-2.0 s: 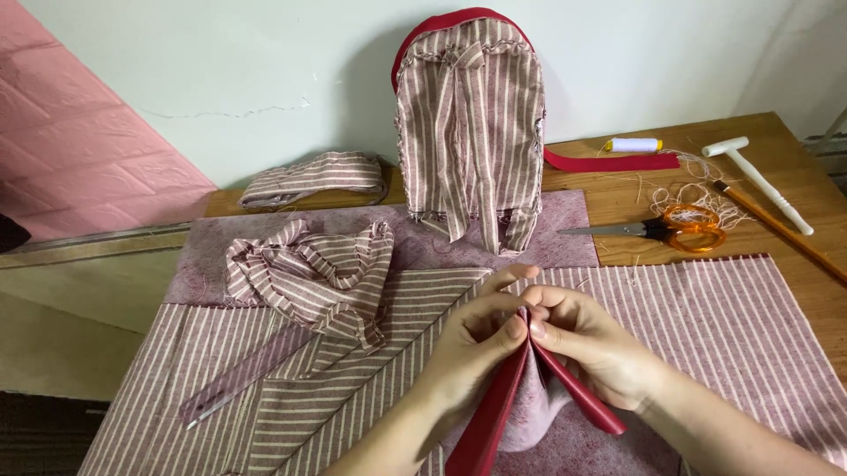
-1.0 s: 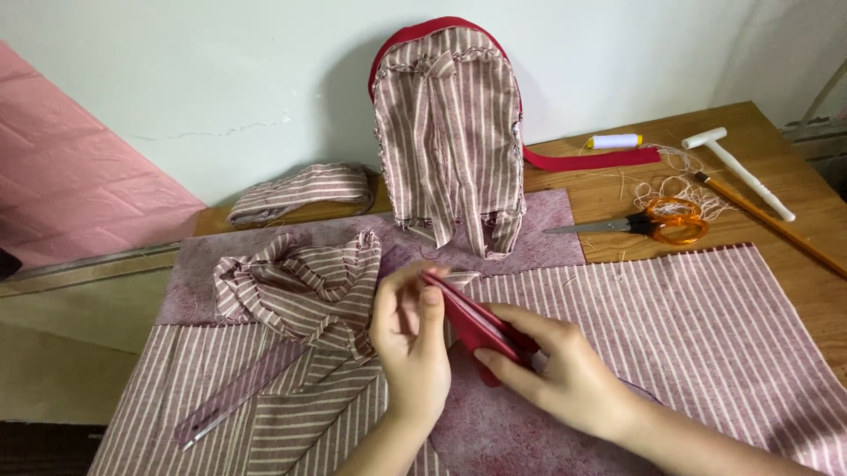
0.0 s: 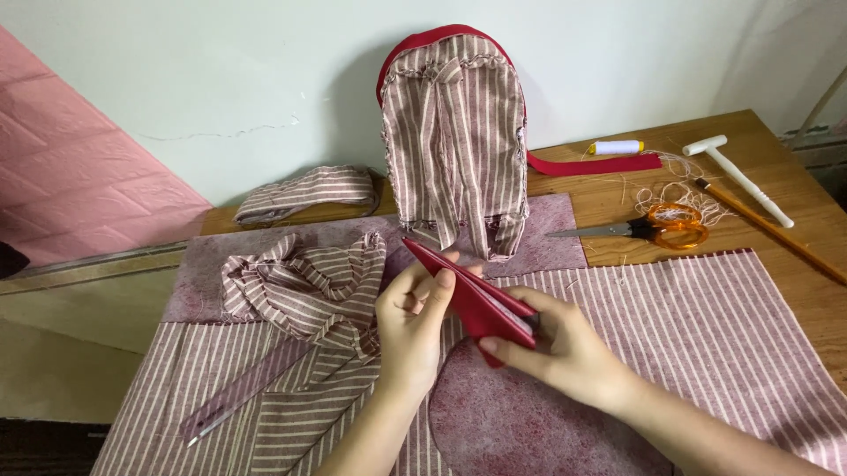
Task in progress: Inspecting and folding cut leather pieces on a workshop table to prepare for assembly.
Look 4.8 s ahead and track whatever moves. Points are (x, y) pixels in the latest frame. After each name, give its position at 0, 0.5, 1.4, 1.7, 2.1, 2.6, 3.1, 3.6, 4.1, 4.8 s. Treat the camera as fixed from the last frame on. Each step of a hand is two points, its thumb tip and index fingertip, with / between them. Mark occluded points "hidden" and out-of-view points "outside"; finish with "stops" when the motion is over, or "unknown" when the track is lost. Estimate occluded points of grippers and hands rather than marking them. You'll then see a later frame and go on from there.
red leather piece with mauve backing: (482, 304) (479, 304) (485, 294) (479, 313) (476, 335) (458, 342) (445, 344) (441, 345) (442, 348) (508, 270)
left hand: (448, 280)/(457, 257) (433, 269)/(449, 265) (454, 275)/(463, 265) (458, 279)/(477, 263) (476, 289)/(502, 275) (478, 292)/(498, 271) (473, 299)/(492, 290) (465, 331)/(491, 295) (489, 324)/(496, 315) (476, 293)/(498, 303)
right hand: (490, 354)/(480, 315) (499, 323)/(488, 301) (510, 315)/(500, 292) (542, 299)/(515, 279) (518, 310)/(504, 288) (509, 318)/(497, 288) (506, 332)/(492, 302) (506, 336)/(490, 310) (504, 346)/(485, 318) (531, 299)/(515, 283)

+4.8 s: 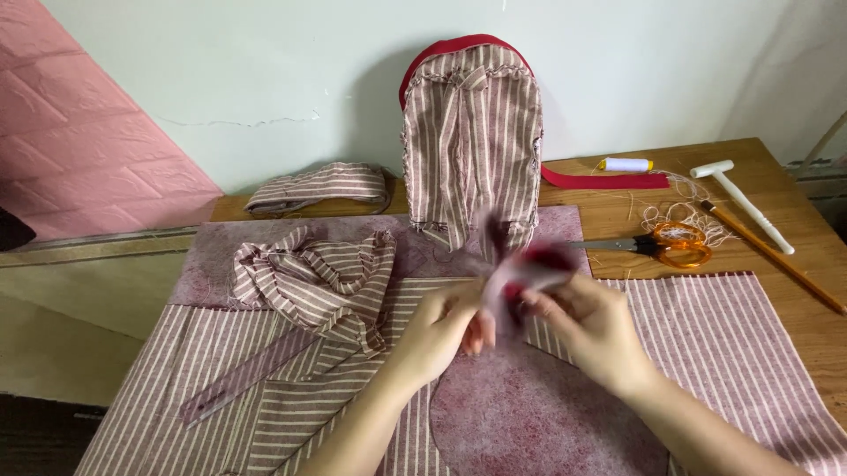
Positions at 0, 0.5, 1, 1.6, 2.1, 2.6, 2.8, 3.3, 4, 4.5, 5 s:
red leather piece with mauve backing: (519, 275) (538, 251) (538, 246) (575, 226) (583, 222) (580, 225) (579, 227) (569, 231) (548, 267) (558, 302) (574, 335)
left hand: (487, 294)/(507, 306) (526, 321)/(522, 261) (515, 307)/(482, 237) (521, 310)/(543, 330) (521, 310)/(547, 337) (518, 309)/(535, 343) (520, 315)/(526, 345) (526, 317)/(519, 347) (497, 308)/(494, 247) (514, 348)/(528, 258) (534, 336)/(547, 270)
right hand: (539, 304)/(525, 288) (539, 305)/(522, 297) (543, 305)/(529, 298) (559, 289)/(547, 290) (568, 285)/(560, 288) (566, 291)/(565, 298) (563, 294)/(553, 295) (559, 292)/(546, 285) (535, 298)/(535, 281) (540, 322)/(538, 290) (539, 321)/(538, 288)

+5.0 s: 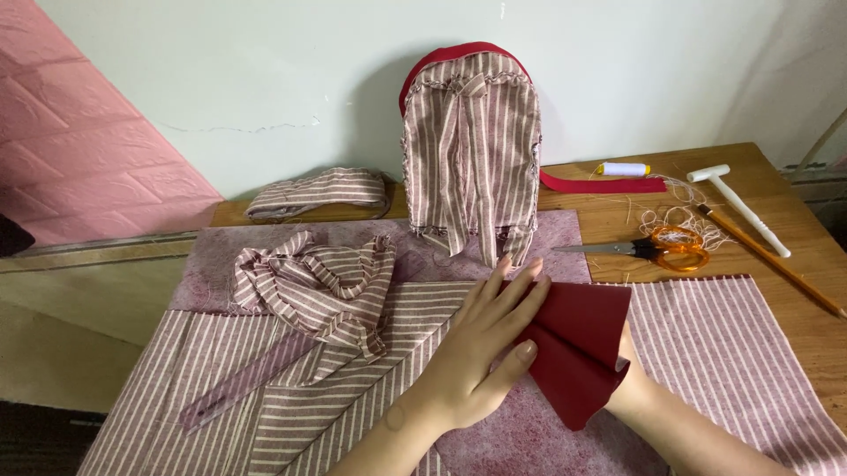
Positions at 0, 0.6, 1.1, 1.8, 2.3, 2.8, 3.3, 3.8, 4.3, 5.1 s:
red leather piece with mauve backing: (572, 341) (604, 326) (602, 286) (544, 292) (527, 270) (496, 282) (504, 288) (523, 300) (509, 279) (513, 294)
left hand: (531, 343)/(544, 277) (477, 291)/(487, 259) (495, 296)/(495, 270) (466, 277)/(471, 276) (460, 267)/(453, 253) (423, 252)/(487, 248) (445, 259)/(467, 255) (462, 286)/(472, 292) (456, 264)/(465, 281) (453, 269)/(466, 262)
right hand: (536, 326)/(535, 294) (563, 319)/(561, 293) (558, 316)/(556, 287) (542, 305)/(538, 266) (556, 271)/(551, 235) (495, 385)/(486, 330) (548, 265)/(573, 227) (571, 245)/(579, 234) (547, 258)/(537, 258) (529, 274)/(531, 273)

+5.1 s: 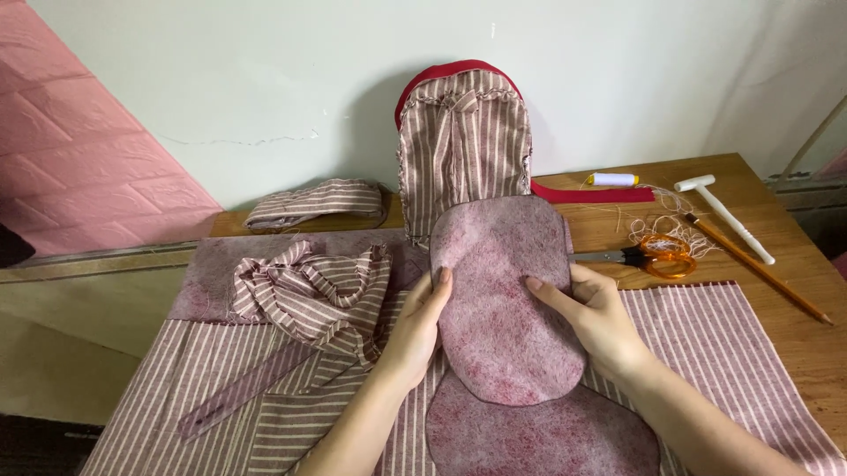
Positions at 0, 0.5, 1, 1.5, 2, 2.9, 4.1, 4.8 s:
red leather piece with mauve backing: (507, 299) (513, 314) (515, 316) (516, 311) (514, 334) (513, 303) (517, 302) (519, 289)
left hand: (448, 275)/(461, 268) (456, 280)/(459, 258) (449, 278)/(439, 256) (478, 304)/(462, 268) (479, 302)/(479, 282) (488, 315)/(484, 293) (500, 298)/(487, 314) (436, 256)/(442, 271)
right hand: (522, 278)/(523, 278) (520, 284)/(520, 276) (531, 281)/(525, 271) (527, 283)/(529, 270) (556, 312)/(533, 284) (521, 281)/(523, 277) (521, 276)/(525, 283) (532, 260)/(532, 275)

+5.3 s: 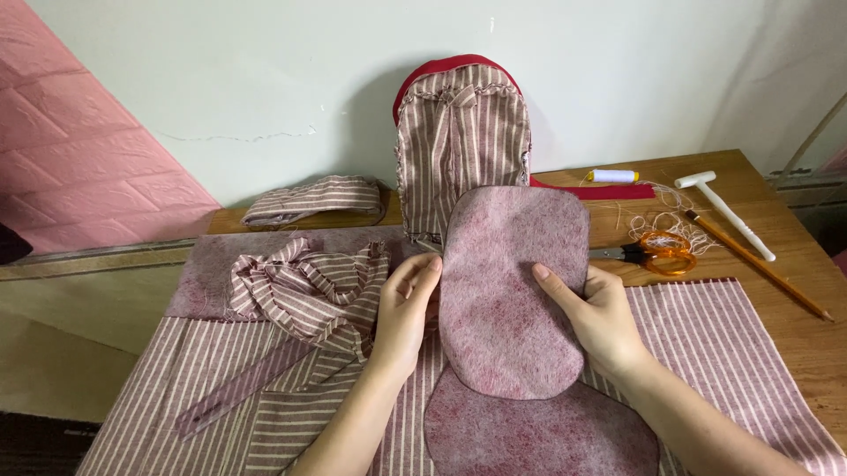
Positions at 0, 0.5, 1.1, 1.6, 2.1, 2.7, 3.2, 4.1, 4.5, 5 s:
red leather piece with mauve backing: (513, 291) (512, 294) (511, 294) (509, 299) (517, 289) (525, 277) (530, 272) (536, 266) (539, 263) (536, 271)
left hand: (441, 263)/(444, 258) (456, 270)/(457, 261) (451, 263)/(454, 253) (446, 260)/(451, 251) (483, 299)/(477, 273) (475, 288)/(463, 263) (483, 293)/(481, 273) (479, 289)/(473, 298) (475, 290)/(470, 300) (484, 303)/(476, 295)
right hand: (521, 263)/(526, 283) (517, 263)/(527, 288) (516, 266)/(525, 288) (520, 262)/(525, 286) (521, 261)/(526, 274) (527, 255)/(532, 258) (536, 251)/(540, 255) (548, 250)/(559, 242) stops

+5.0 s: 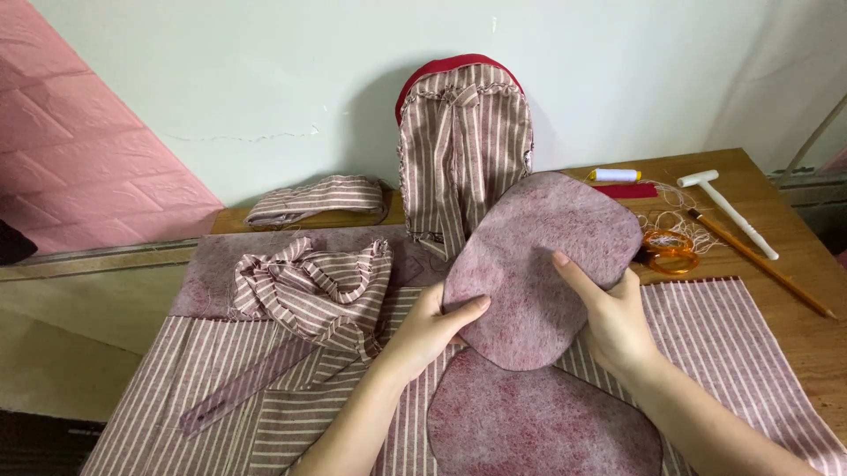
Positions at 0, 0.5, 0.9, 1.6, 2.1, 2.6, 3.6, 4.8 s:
red leather piece with mauve backing: (537, 270) (508, 334) (505, 334) (508, 339) (512, 349) stops
left hand: (485, 301)/(478, 294) (477, 277)/(481, 286) (469, 273)/(455, 307) (471, 279)/(449, 314) (461, 272)/(444, 310) (458, 274)/(453, 314) (460, 272)/(459, 301) (486, 310)/(475, 321)
right hand: (547, 249)/(561, 239) (517, 287)/(525, 279) (525, 259)/(517, 283) (517, 268)/(521, 284) (509, 274)/(513, 300) (516, 270)/(517, 292) (520, 265)/(517, 283) (501, 287)/(507, 283)

